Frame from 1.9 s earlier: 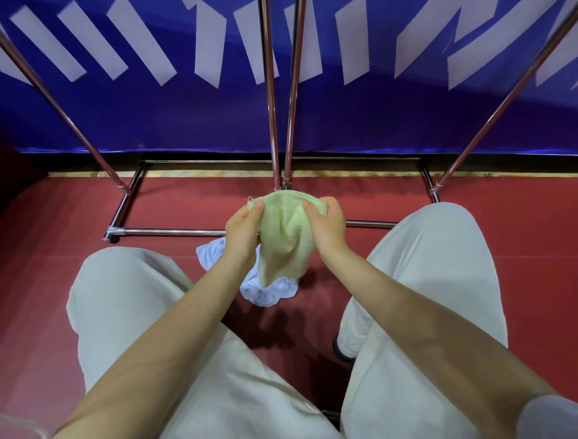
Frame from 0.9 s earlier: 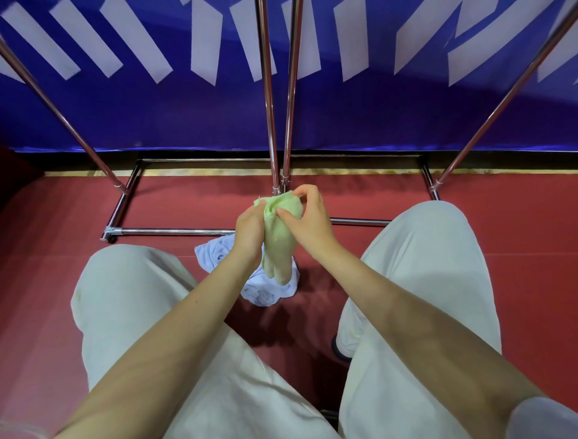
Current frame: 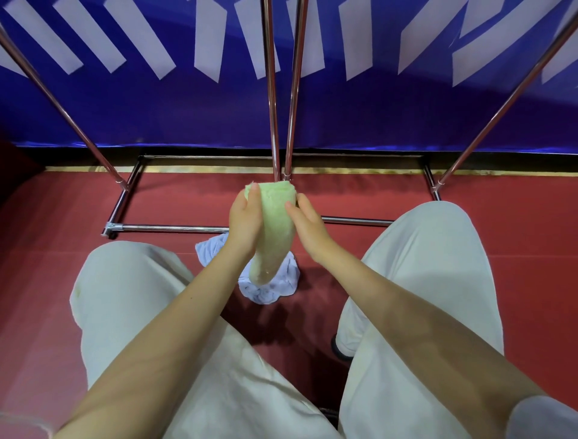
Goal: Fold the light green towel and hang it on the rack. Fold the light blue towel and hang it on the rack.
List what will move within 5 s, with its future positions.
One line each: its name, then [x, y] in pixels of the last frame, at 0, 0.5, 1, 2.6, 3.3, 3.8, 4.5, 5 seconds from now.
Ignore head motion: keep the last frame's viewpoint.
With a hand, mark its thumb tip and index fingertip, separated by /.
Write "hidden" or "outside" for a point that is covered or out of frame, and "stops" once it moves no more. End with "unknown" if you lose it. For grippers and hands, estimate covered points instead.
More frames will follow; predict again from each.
light green towel: [273, 231] [268, 239] [331, 122] outside outside outside stops
light blue towel: [211, 249] [211, 249] [211, 249] [211, 249] [211, 249] [211, 249] [211, 249] [223, 212]
left hand: [254, 183]/[269, 194] [236, 176]/[252, 184] [272, 10]/[281, 28] outside outside outside [213, 228]/[223, 229] [235, 261]/[236, 268]
right hand: [285, 203]/[281, 203] [276, 242]/[273, 245] [357, 83]/[356, 99] outside outside outside [262, 252]/[261, 256] [260, 265]/[259, 260]

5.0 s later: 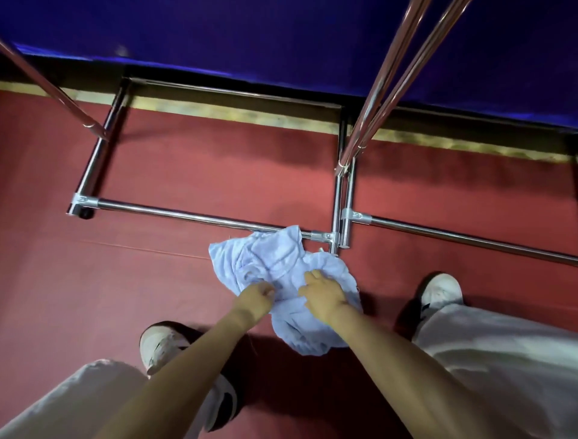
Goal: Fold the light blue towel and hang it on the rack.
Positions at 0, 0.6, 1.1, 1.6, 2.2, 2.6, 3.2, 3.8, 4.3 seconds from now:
light blue towel: [271, 264] [326, 296] outside outside outside outside outside outside outside
left hand: [271, 293]/[271, 304] [317, 255]/[308, 285] outside outside outside outside outside outside outside
right hand: [307, 298]/[303, 286] [348, 268]/[346, 279] outside outside outside outside outside outside outside

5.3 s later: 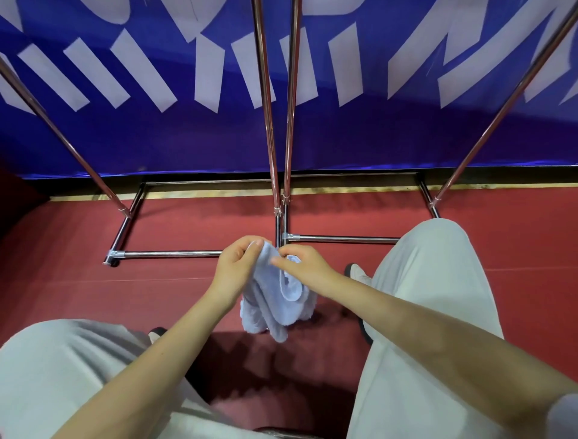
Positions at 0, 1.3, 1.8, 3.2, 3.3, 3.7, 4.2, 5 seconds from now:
light blue towel: [275, 291] [271, 275] [286, 271] [278, 269] [278, 270] [275, 263] [260, 264] [287, 293]
left hand: [258, 242]/[269, 246] [213, 254]/[220, 264] [243, 281]/[239, 289] [203, 257]/[209, 261] [199, 259]/[197, 270] [180, 256]/[185, 259] [164, 238]/[167, 241] [275, 257]/[285, 268]
right hand: [273, 258]/[276, 265] [337, 210]/[341, 222] [337, 211]/[339, 227] [370, 204]/[362, 212] [368, 204]/[360, 214] [370, 208]/[361, 216] [336, 215]/[336, 227] [297, 231]/[289, 231]

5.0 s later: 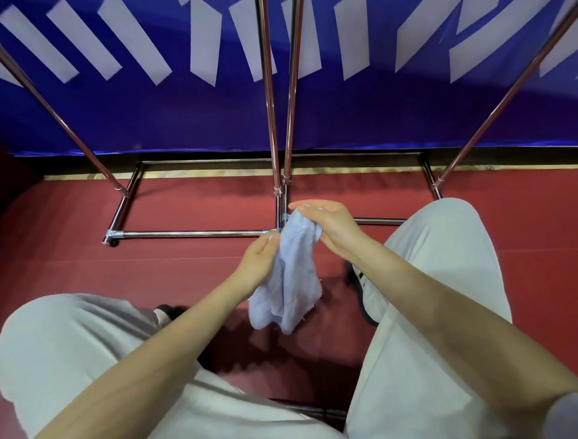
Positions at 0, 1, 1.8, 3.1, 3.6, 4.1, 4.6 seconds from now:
light blue towel: [289, 272] [274, 277] [277, 248] [284, 265] [279, 256] [286, 248] [285, 247]
left hand: [277, 236]/[287, 247] [226, 216]/[235, 230] [256, 201]/[261, 209] [244, 221]/[255, 222] [265, 217]/[278, 212] [273, 209]/[284, 203] [277, 205]/[290, 207]
right hand: [300, 209]/[291, 209] [286, 234]/[275, 223] [277, 214]/[279, 215] [293, 220]/[294, 226] [284, 220]/[277, 214] [285, 203]/[281, 205] [284, 203]/[288, 205]

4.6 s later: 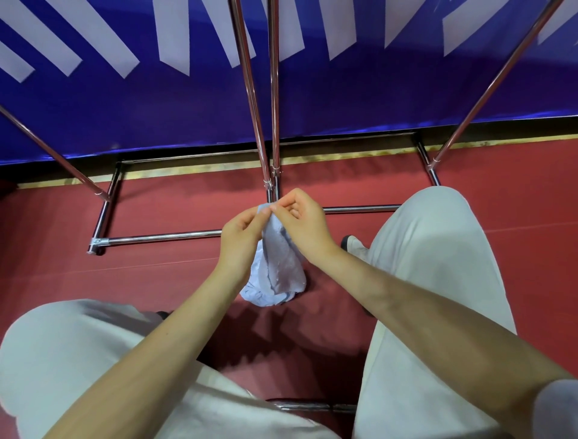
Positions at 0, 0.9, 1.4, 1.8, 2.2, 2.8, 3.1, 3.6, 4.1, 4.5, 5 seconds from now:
light blue towel: [277, 255] [218, 297] [220, 277] [225, 263] [229, 276] [238, 244] [239, 261] [239, 243] [245, 250] [251, 259] [270, 267]
left hand: [265, 210]/[280, 211] [114, 239]/[123, 251] [118, 242]/[131, 238] [128, 234]/[141, 230] [123, 240]/[138, 239] [124, 236]/[135, 237] [126, 233]/[135, 249] [125, 228]/[138, 228] [136, 225]/[141, 243] [174, 236]/[182, 242] [250, 220]/[263, 225]
right hand: [273, 206]/[277, 209] [275, 286]/[294, 292] [292, 246]/[293, 237] [302, 232]/[303, 232] [296, 232]/[302, 233] [301, 196]/[303, 198] [304, 192]/[305, 197] [313, 186]/[316, 189] [319, 186]/[318, 190] [310, 213]/[309, 207] [270, 223]/[265, 222]

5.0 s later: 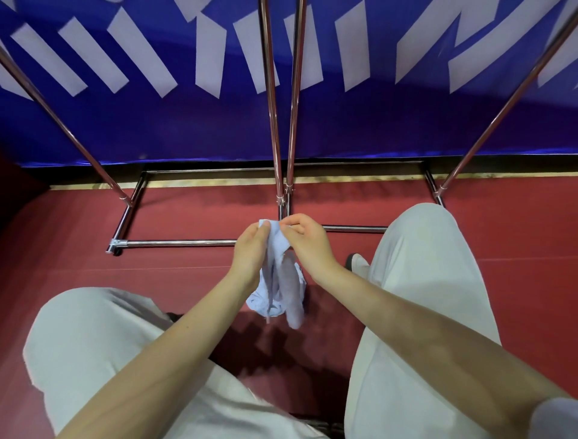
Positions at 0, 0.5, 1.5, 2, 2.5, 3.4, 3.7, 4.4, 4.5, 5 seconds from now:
light blue towel: [282, 267] [278, 267] [285, 267] [269, 260] [271, 276] [265, 275] [260, 270] [280, 272] [282, 273] [280, 262]
left hand: [266, 223]/[277, 228] [265, 226]/[279, 229] [280, 223]/[294, 227] [245, 215]/[259, 216] [237, 229]/[254, 229] [239, 230]/[255, 234] [223, 229]/[237, 227] [246, 231]/[251, 227] [252, 231]/[261, 225] [274, 228]/[287, 224]
right hand: [285, 227]/[280, 225] [279, 225]/[274, 227] [286, 218]/[290, 227] [276, 246]/[286, 247] [289, 243]/[295, 244] [286, 253]/[294, 252] [283, 240]/[298, 242] [297, 224]/[306, 229] [294, 228]/[306, 234] [274, 219]/[279, 228]

